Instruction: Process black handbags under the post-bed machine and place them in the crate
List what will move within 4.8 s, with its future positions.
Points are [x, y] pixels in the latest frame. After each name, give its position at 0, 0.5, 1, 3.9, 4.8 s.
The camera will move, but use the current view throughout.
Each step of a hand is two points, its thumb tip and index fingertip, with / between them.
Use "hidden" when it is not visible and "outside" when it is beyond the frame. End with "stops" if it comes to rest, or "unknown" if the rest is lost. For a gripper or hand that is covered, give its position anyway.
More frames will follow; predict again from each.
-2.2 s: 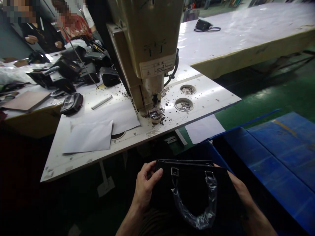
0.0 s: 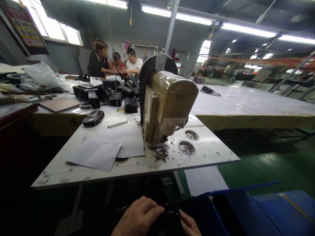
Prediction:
black handbag with plastic-wrapped handles: [166, 224] [167, 222] [171, 223] outside outside
left hand: outside/[168, 212] [169, 235]/[167, 215] [155, 212]/[152, 190] [151, 204]/[156, 213] [146, 204]/[151, 212]

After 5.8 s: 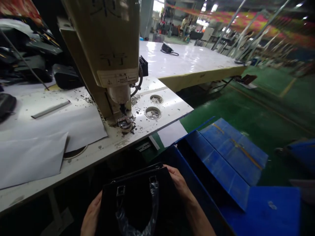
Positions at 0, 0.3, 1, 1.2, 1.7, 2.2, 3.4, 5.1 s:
black handbag with plastic-wrapped handles: [140, 205] [134, 210] [138, 211] [138, 215] [139, 216] [133, 213] [129, 212] [143, 199]
left hand: [108, 191]/[108, 190] [97, 185]/[99, 176] [137, 205]/[137, 182] [134, 227]/[141, 176] [139, 201]/[141, 172] [136, 184]/[136, 166] [133, 197]/[134, 162] [126, 191]/[130, 167]
right hand: [161, 169]/[161, 176] [157, 169]/[155, 180] [144, 174]/[143, 185] [144, 176]/[138, 184] [146, 174]/[137, 176] [154, 232]/[141, 177] [140, 219]/[139, 183] [161, 194]/[156, 169]

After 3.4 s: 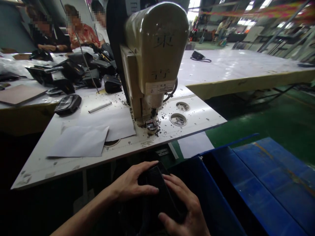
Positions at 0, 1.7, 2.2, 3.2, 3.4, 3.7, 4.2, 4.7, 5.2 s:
black handbag with plastic-wrapped handles: [152, 205] [167, 196] [173, 198] [152, 193] [149, 196] [151, 203] [163, 209] [169, 210] [175, 207]
left hand: [157, 193]/[159, 162] [152, 184]/[155, 165] [153, 205]/[165, 180] [142, 185]/[163, 173] [141, 183]/[161, 171] [144, 177]/[158, 167] [145, 167]/[151, 161] [160, 174]/[161, 168] [165, 178]/[167, 169]
right hand: [161, 215]/[163, 181] [186, 197]/[183, 172] [171, 179]/[162, 169] unknown

